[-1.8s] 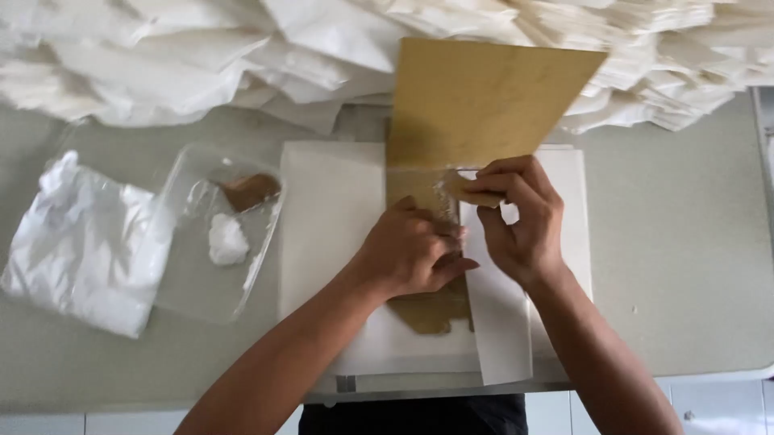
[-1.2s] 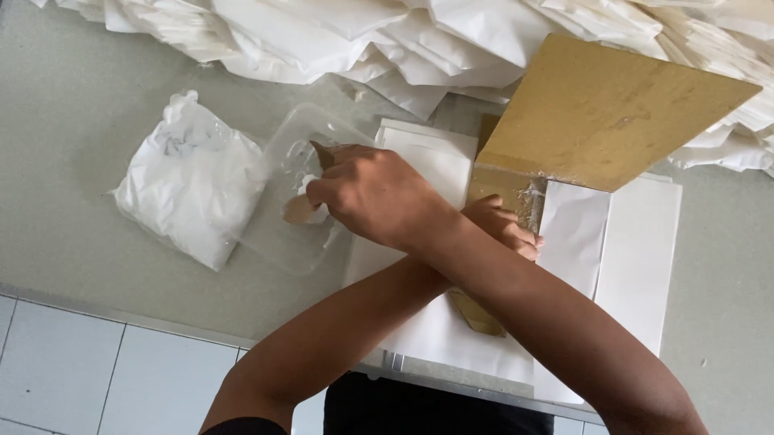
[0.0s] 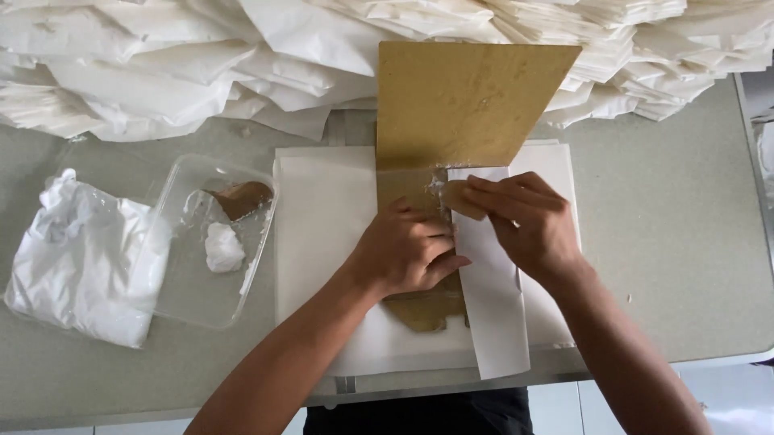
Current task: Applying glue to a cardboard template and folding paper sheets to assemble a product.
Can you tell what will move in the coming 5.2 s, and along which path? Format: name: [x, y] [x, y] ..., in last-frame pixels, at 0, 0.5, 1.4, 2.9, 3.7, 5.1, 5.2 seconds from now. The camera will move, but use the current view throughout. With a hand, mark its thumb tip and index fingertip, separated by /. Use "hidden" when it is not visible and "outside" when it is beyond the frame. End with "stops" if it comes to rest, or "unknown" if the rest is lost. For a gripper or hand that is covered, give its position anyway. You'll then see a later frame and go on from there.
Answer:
small cardboard glue spreader: [462, 199] [460, 179] [453, 176] [442, 214] [459, 222] [464, 205] [463, 223]
left hand: [469, 261]/[451, 249] [464, 262]/[451, 252] [463, 261]/[451, 250] [406, 162]/[378, 159] stops
right hand: [492, 198]/[466, 192] [472, 188]/[461, 177] [480, 179]/[462, 175] [464, 203]/[442, 211] [471, 201]/[452, 215] [483, 197]/[460, 198] [473, 216]/[457, 217]

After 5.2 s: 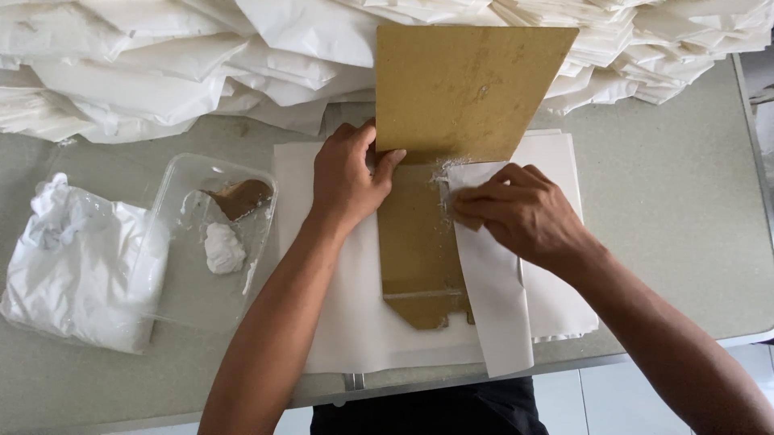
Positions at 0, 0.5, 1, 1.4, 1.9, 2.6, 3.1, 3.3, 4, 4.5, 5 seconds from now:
small cardboard glue spreader: [467, 215] [461, 214] [454, 189] [464, 259] [475, 240] [422, 269] [217, 259] [216, 260] [455, 232] [477, 259] [478, 283]
right hand: [477, 208]/[460, 209] [471, 204]/[458, 211] [473, 178]/[453, 189] [484, 253]/[466, 257] [494, 228]/[467, 235] [451, 262]/[425, 271] [238, 230]/[253, 251] [236, 230]/[263, 252] [447, 237]/[440, 229] [507, 248]/[476, 256] [502, 274]/[477, 284]

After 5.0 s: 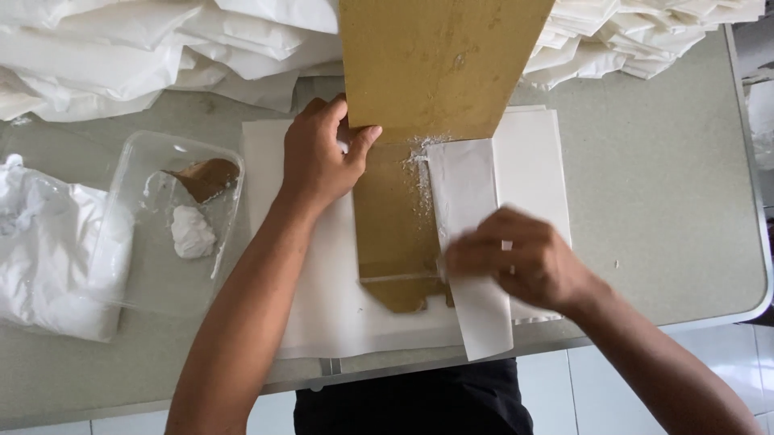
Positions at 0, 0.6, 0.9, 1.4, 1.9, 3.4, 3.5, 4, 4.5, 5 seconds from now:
folding tan cardboard template: [427, 127] [426, 127] [426, 125] [427, 126] [424, 127] [422, 135] [424, 135] [417, 116] [422, 112] [427, 119]
small cardboard glue spreader: [455, 263] [457, 305] [441, 237] [453, 231] [474, 335] [460, 350] [464, 359] [284, 260] [152, 218] [206, 180]
right hand: [480, 255]/[453, 265] [466, 293]/[450, 309] [460, 228]/[438, 233] [466, 222]/[440, 223] [477, 311]/[466, 336] [459, 341]/[469, 347] [477, 335]/[482, 358] [310, 255]/[291, 249] [163, 202]/[150, 210] [208, 196]/[205, 182]

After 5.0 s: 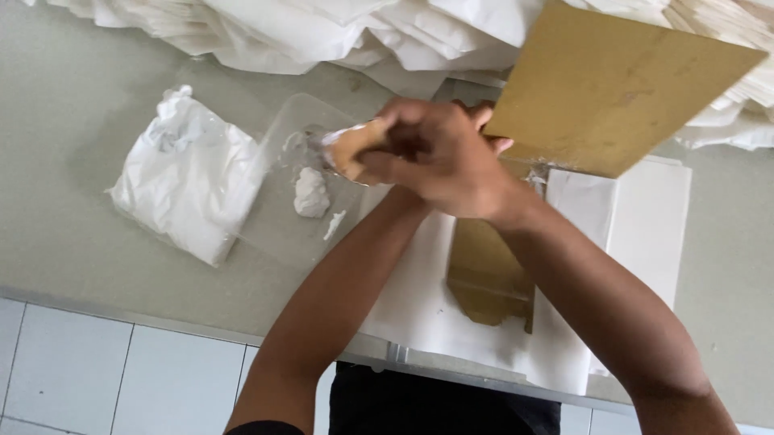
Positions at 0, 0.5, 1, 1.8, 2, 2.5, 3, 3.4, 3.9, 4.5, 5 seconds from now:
folding tan cardboard template: [562, 145] [554, 156] [550, 154] [550, 155] [554, 152] [555, 134] [560, 149] [564, 144] stops
small cardboard glue spreader: [356, 150] [574, 294] [526, 403] [522, 384] [543, 261] [539, 156] [346, 171] [357, 164] stops
white paper sheet: [559, 320] [559, 320] [559, 320] [559, 320] [559, 320] [559, 320] [559, 320] [559, 320] [559, 320] [559, 320] [476, 251]
left hand: [508, 152]/[483, 135] [507, 142]/[477, 138] [499, 141]/[476, 138] [500, 141]/[480, 136] [502, 141]/[478, 139] [502, 137]/[481, 135] [475, 135]/[462, 125] [469, 94]/[474, 103] [490, 108]/[481, 137] [434, 164]/[455, 104] [431, 164]/[429, 152]
right hand: [366, 166]/[368, 153] [574, 294]/[573, 278] [553, 377]/[563, 404] [534, 376]/[537, 374] [592, 276]/[575, 264] [578, 165]/[576, 153] [375, 132]/[379, 160] [437, 171]/[396, 168] [645, 159]/[646, 177] [615, 165]/[624, 157] [621, 163]/[634, 160]

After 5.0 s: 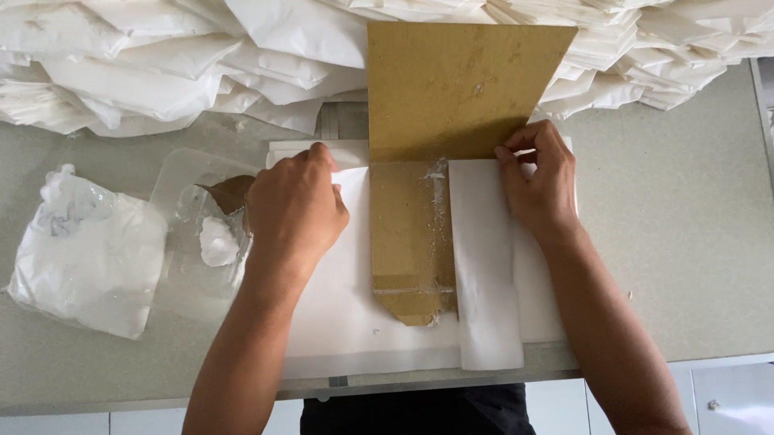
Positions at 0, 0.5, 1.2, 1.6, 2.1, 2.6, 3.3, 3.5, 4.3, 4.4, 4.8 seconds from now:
white paper sheet: [351, 272] [351, 273] [447, 272] [447, 272] [448, 273] [448, 274] stops
left hand: [327, 189]/[323, 179] [317, 185]/[307, 156] [438, 173]/[437, 164] [438, 181]/[437, 174] [440, 171]/[439, 175] [427, 215]/[447, 198] [453, 298]/[460, 290] [460, 326]/[462, 316] [452, 249]/[451, 225] [449, 223]/[451, 202] [449, 223]/[454, 198]
right hand: [504, 149]/[512, 144] [497, 153]/[506, 143] [493, 171]/[496, 154] [491, 171]/[494, 153] [489, 170]/[494, 152] [490, 172]/[494, 154] [493, 171]/[496, 152] [499, 172]/[499, 155] [491, 171]/[497, 152] stops

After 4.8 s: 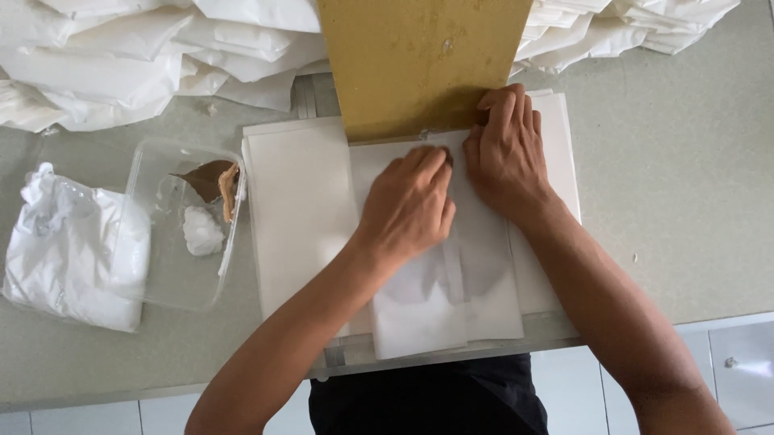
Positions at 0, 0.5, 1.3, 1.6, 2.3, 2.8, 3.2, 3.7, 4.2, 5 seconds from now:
folding tan cardboard template: [422, 109] [422, 109] [422, 109] [422, 109] [421, 98] [414, 84] [434, 165] [417, 171] [382, 247] [413, 241]
white paper sheet: [438, 251] [438, 251] [438, 251] [438, 251] [428, 251] [431, 242] [447, 297] [444, 312] [527, 299] [448, 113]
left hand: [439, 196]/[444, 168] [448, 260]/[459, 232] [477, 325]/[470, 332] [398, 139]/[357, 123] [374, 155]/[338, 114] [365, 143]/[328, 116] [275, 144]/[325, 106] [293, 129]/[300, 118] [346, 175]/[368, 161] [345, 163]/[375, 185]
right hand: [480, 134]/[486, 115] [482, 135]/[485, 113] [486, 138]/[484, 113] [475, 129]/[487, 107] [451, 149]/[496, 108] [474, 122]/[519, 94] [533, 114]/[504, 87] [473, 124]/[467, 99] [385, 158]/[386, 157] [339, 367]/[336, 312]

